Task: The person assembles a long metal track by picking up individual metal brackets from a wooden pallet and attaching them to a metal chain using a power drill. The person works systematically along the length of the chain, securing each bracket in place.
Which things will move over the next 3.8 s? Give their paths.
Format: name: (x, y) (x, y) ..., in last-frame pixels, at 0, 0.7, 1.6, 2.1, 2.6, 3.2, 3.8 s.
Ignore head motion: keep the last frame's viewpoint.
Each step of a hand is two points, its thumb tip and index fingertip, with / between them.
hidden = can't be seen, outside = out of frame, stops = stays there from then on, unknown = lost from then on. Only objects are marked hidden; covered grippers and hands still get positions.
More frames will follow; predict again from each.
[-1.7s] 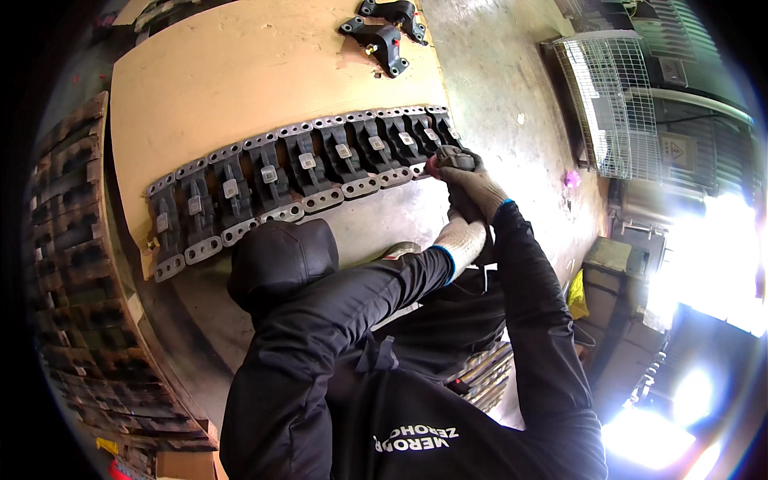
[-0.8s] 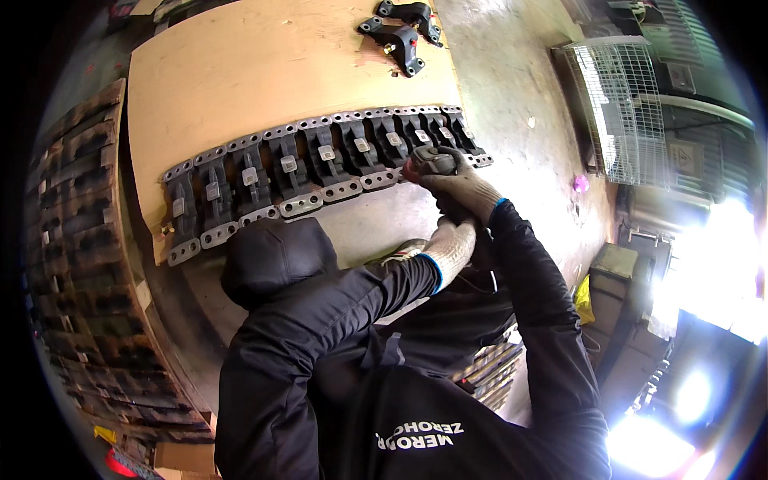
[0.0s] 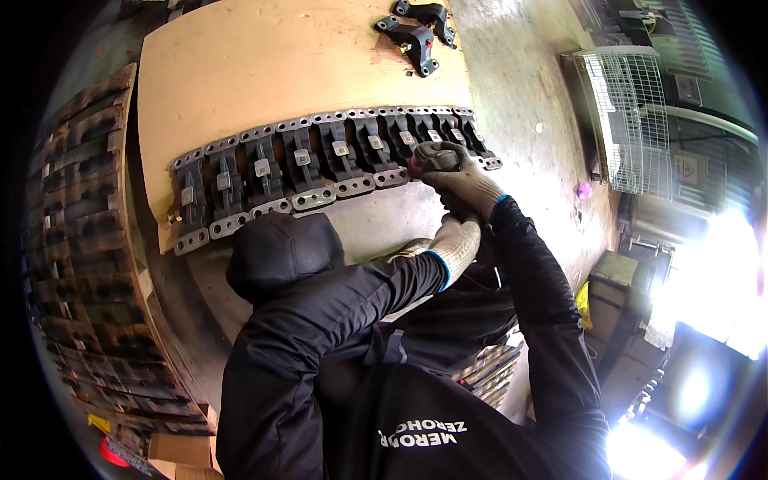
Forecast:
left hand: (474, 220)/(456, 226) (475, 228)/(460, 235) (475, 213)/(456, 219) (481, 214)/(475, 227) (475, 223)/(458, 227) (477, 230)/(455, 230) (473, 227)/(454, 232)
right hand: (423, 177)/(444, 149) (431, 177)/(453, 150) (430, 172)/(450, 152) (442, 171)/(467, 150) (435, 182)/(457, 155) (434, 188)/(453, 157) (423, 184)/(442, 152)

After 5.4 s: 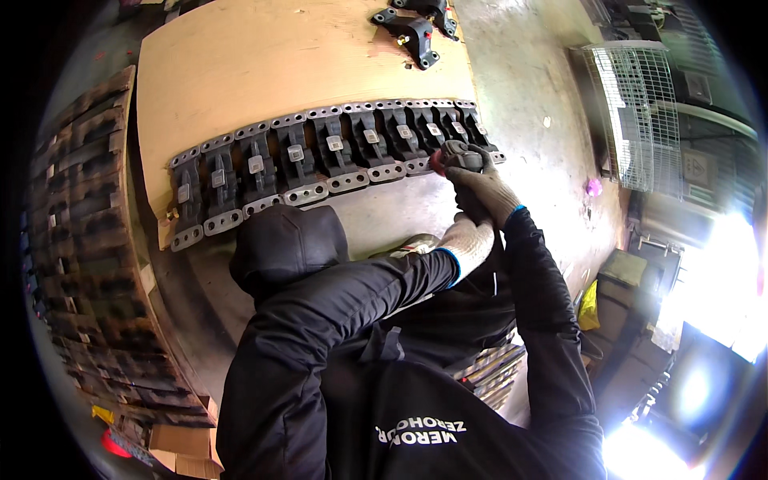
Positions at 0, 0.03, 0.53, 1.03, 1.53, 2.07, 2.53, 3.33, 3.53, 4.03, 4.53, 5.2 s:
dark cordless power tool with a red tip: (469, 199) (468, 199) (443, 202) (438, 203) (426, 202) (422, 196) (430, 191) (438, 193) (430, 194) (422, 196) (419, 198) (431, 195)
left hand: (487, 218)/(463, 221) (486, 218)/(461, 221) (455, 221)/(438, 219) (453, 223)/(441, 225) (450, 215)/(432, 220) (442, 207)/(428, 215) (444, 203)/(433, 211) (454, 207)/(444, 214) (446, 207)/(438, 212) (445, 207)/(428, 213) (439, 208)/(427, 212) (445, 213)/(441, 214)
right hand: (449, 172)/(469, 151) (448, 172)/(467, 151) (418, 177)/(438, 148) (405, 184)/(429, 155) (388, 183)/(418, 150) (389, 177)/(420, 144) (395, 170)/(428, 142) (403, 174)/(435, 144) (389, 174)/(418, 144) (383, 177)/(408, 141) (379, 182)/(413, 141) (396, 173)/(429, 139)

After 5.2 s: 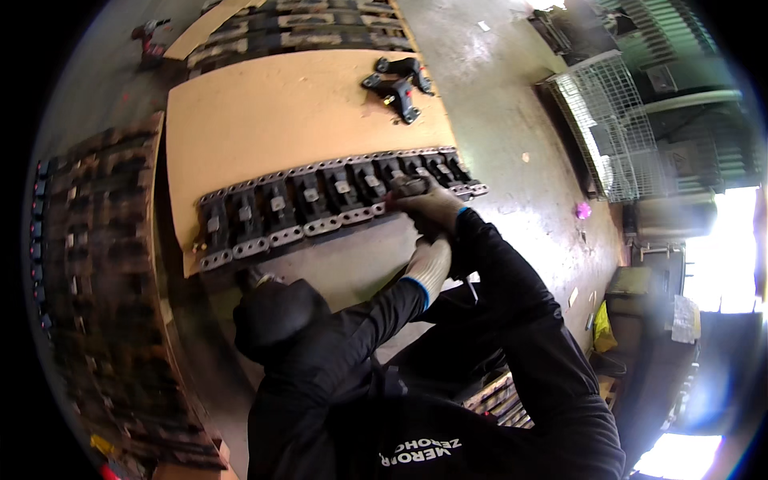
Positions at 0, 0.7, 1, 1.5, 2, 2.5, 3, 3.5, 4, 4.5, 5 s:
dark cordless power tool with a red tip: (427, 224) (440, 223) (436, 223) (438, 219) (440, 227) (427, 230) (408, 226) (397, 228) (393, 228) (400, 230) (408, 230)
left hand: (441, 236)/(439, 242) (454, 233)/(443, 242) (450, 231)/(440, 240) (449, 225)/(440, 235) (458, 239)/(443, 249) (448, 243)/(432, 254) (427, 238)/(414, 248) (415, 237)/(410, 250) (418, 234)/(413, 247) (422, 239)/(412, 250) (428, 241)/(413, 254)
right hand: (395, 207)/(420, 180) (408, 204)/(433, 185) (406, 202)/(429, 185) (410, 197)/(433, 181) (413, 205)/(426, 188) (395, 211)/(415, 190) (369, 211)/(397, 183) (362, 214)/(383, 183) (354, 217)/(381, 188) (361, 216)/(387, 187) (376, 211)/(396, 184)

